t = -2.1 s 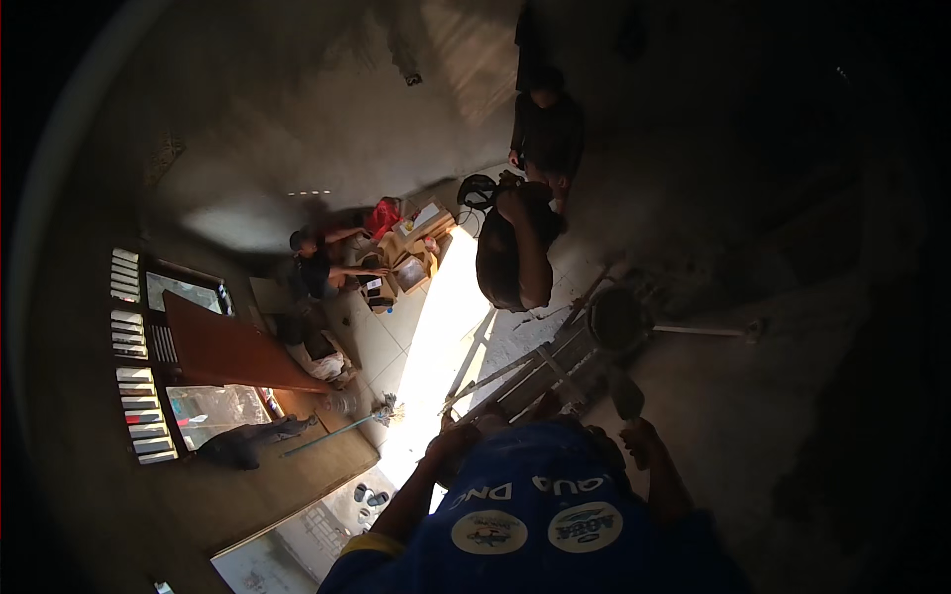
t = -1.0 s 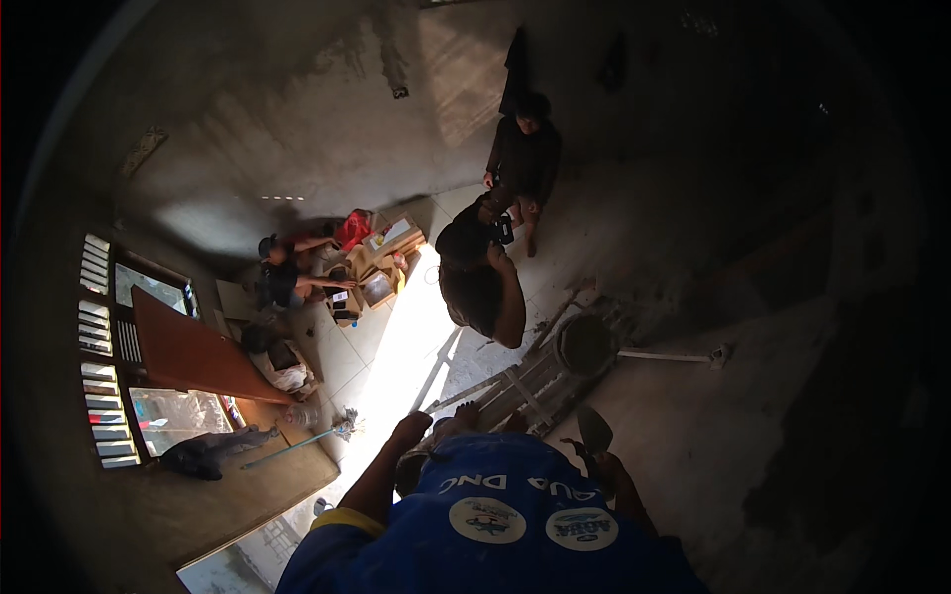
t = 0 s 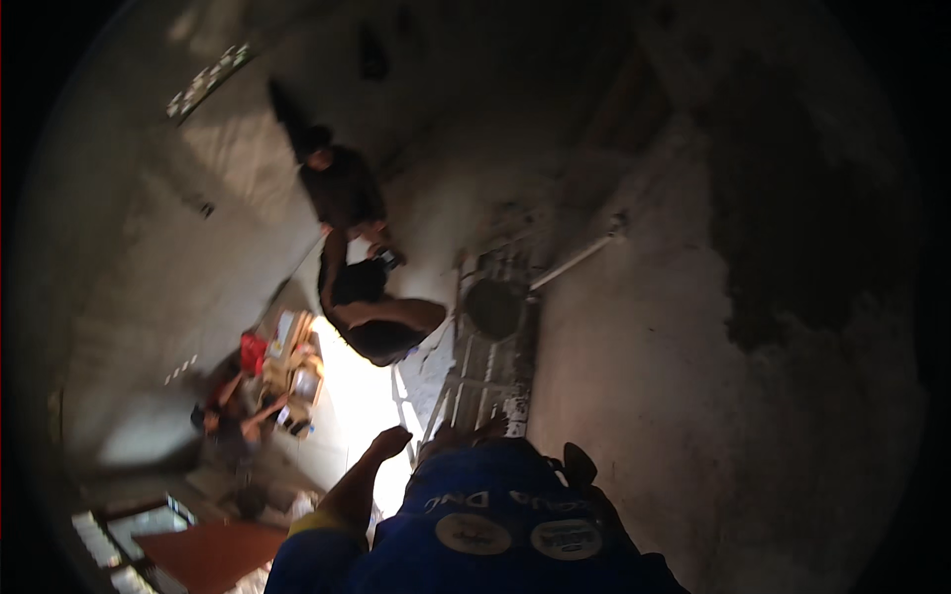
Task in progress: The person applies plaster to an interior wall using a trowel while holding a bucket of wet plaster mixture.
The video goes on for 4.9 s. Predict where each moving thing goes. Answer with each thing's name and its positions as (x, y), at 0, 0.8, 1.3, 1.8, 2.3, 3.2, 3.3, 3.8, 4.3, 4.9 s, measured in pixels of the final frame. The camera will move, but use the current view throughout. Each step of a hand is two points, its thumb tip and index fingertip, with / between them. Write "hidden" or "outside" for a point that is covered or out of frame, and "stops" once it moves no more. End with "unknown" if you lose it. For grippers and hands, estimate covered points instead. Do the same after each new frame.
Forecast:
pointed steel trowel with wooden handle: (580, 466) (591, 445) (551, 380) (506, 314) (505, 320) (494, 315) (496, 319) (496, 325) (493, 326) (537, 286)
left hand: (410, 437)/(408, 439) (497, 429)/(491, 410) (492, 421)/(486, 397) (484, 390)/(475, 373) (481, 383)/(472, 375) (482, 387)/(474, 382) (483, 384)/(475, 380) (483, 382)/(472, 379) (478, 380)/(472, 376) (465, 379)/(461, 377)
right hand: (570, 498)/(573, 498) (590, 470)/(590, 469) (558, 405)/(567, 403) (515, 326)/(516, 328) (513, 342)/(516, 336) (509, 333)/(510, 332) (505, 335)/(506, 334) (507, 340)/(509, 337) (507, 343)/(512, 345) (559, 311)/(566, 314)

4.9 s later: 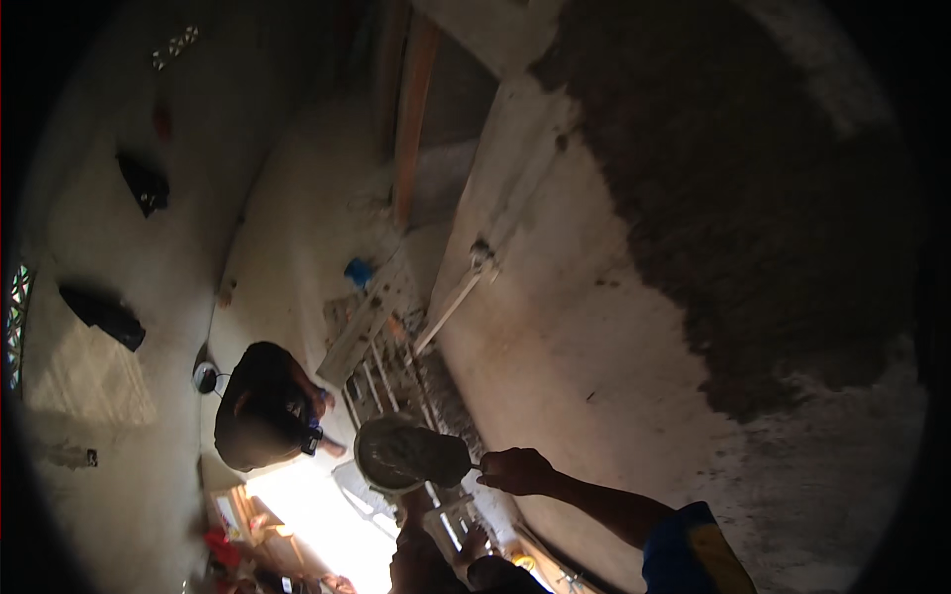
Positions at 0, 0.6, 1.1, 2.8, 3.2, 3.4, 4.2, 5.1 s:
pointed steel trowel with wooden handle: (435, 459) (905, 267) (782, 91) (847, 77) hidden (835, 98) (405, 427) (418, 451)
left hand: (422, 557)/(416, 553) (333, 571)/(332, 572) (314, 527)/(314, 525) (334, 549)/(333, 543) (327, 534)/(324, 527) (333, 556)/(332, 552) (460, 572)/(429, 558) (439, 559)/(408, 543)

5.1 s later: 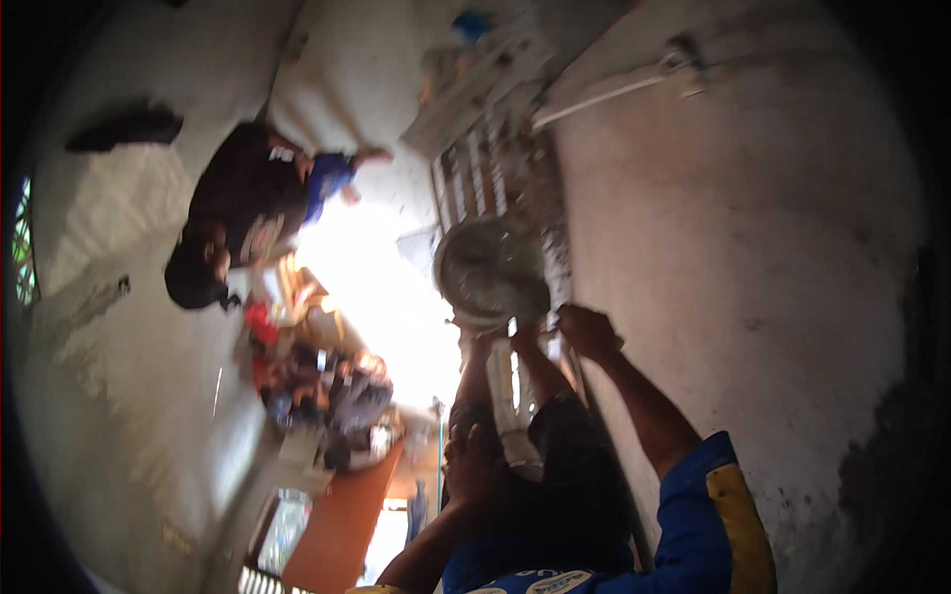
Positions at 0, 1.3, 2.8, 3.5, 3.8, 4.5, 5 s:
pointed steel trowel with wooden handle: (523, 301) hidden (631, 315) (474, 283) (507, 277) stops
left hand: (504, 460)/(474, 428) (415, 426)/(409, 418) (494, 480)/(473, 448) (504, 471)/(485, 447) (501, 471)/(482, 446) (505, 474)/(485, 449) (492, 465)/(474, 440)

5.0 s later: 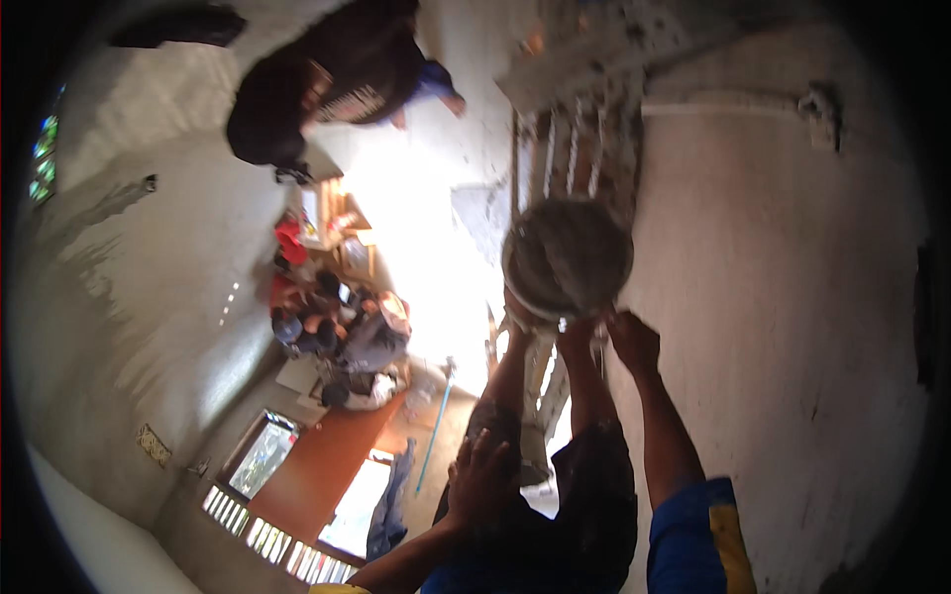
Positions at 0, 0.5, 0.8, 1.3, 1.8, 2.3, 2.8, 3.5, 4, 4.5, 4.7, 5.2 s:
pointed steel trowel with wooden handle: (584, 270) (729, 475) hidden hidden hidden hidden hidden hidden hidden hidden (671, 253) (596, 242)
left hand: (514, 477)/(502, 446) (494, 423)/(485, 404) (443, 393)/(435, 382) (400, 408)/(401, 403) (432, 404)/(435, 391) (433, 404)/(435, 388) (414, 440)/(417, 429) (442, 403)/(442, 401) (418, 450)/(413, 430) (557, 496)/(527, 458) (555, 473)/(523, 436) (543, 466)/(514, 437)
right hand: (606, 322)/(615, 319) (746, 547)/(770, 512) unknown

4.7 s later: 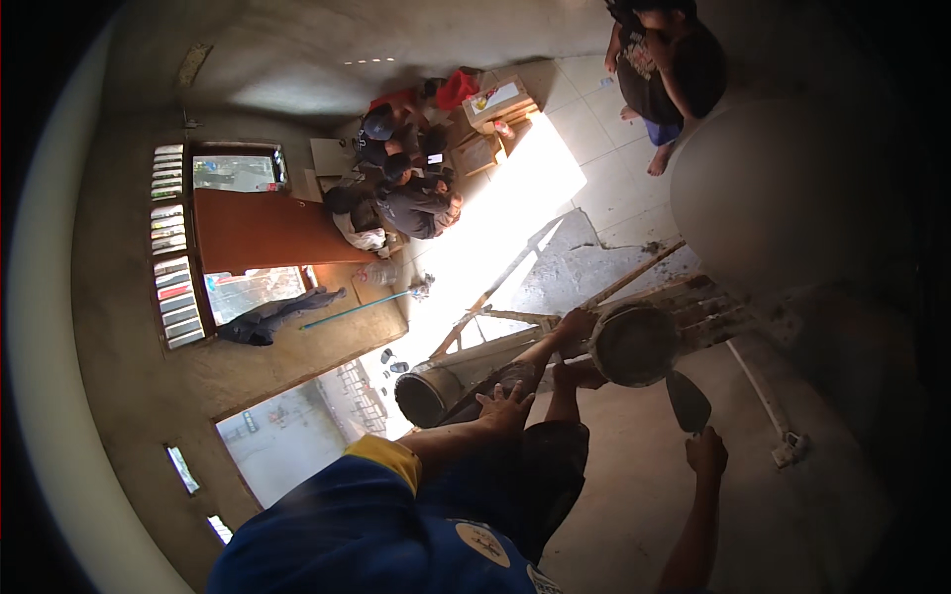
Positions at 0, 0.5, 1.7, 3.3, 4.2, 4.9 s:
pointed steel trowel with wooden handle: (689, 405) (650, 357) (651, 402) hidden hidden hidden
left hand: (523, 434)/(529, 395) (519, 423)/(523, 390) (526, 399)/(536, 370) (480, 347)/(471, 339) (502, 350)/(499, 329) (520, 328)/(517, 319)
right hand: (695, 443)/(708, 438) (655, 381)/(657, 385) (638, 438)/(640, 445) unknown

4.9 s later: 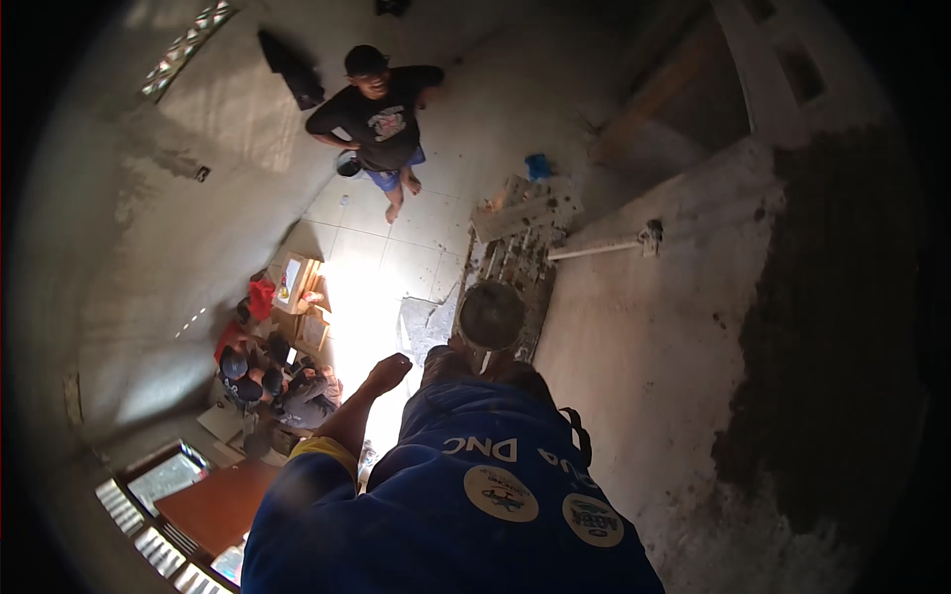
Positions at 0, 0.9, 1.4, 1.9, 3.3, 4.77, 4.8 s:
pointed steel trowel with wooden handle: hidden (492, 324) (427, 329) (518, 250) (524, 264) (549, 252) (559, 243)
left hand: (410, 364)/(407, 365) (474, 403)/(455, 377) (479, 403)/(458, 383) (478, 392)/(460, 373) (479, 399)/(460, 376) (452, 372)/(439, 360) (452, 371)/(439, 360)
right hand: (589, 460)/(593, 469) (503, 362)/(502, 361) (440, 354)/(442, 354) (506, 277)/(509, 279) (533, 283)/(534, 282) (574, 281)/(580, 281) (585, 276)/(592, 276)

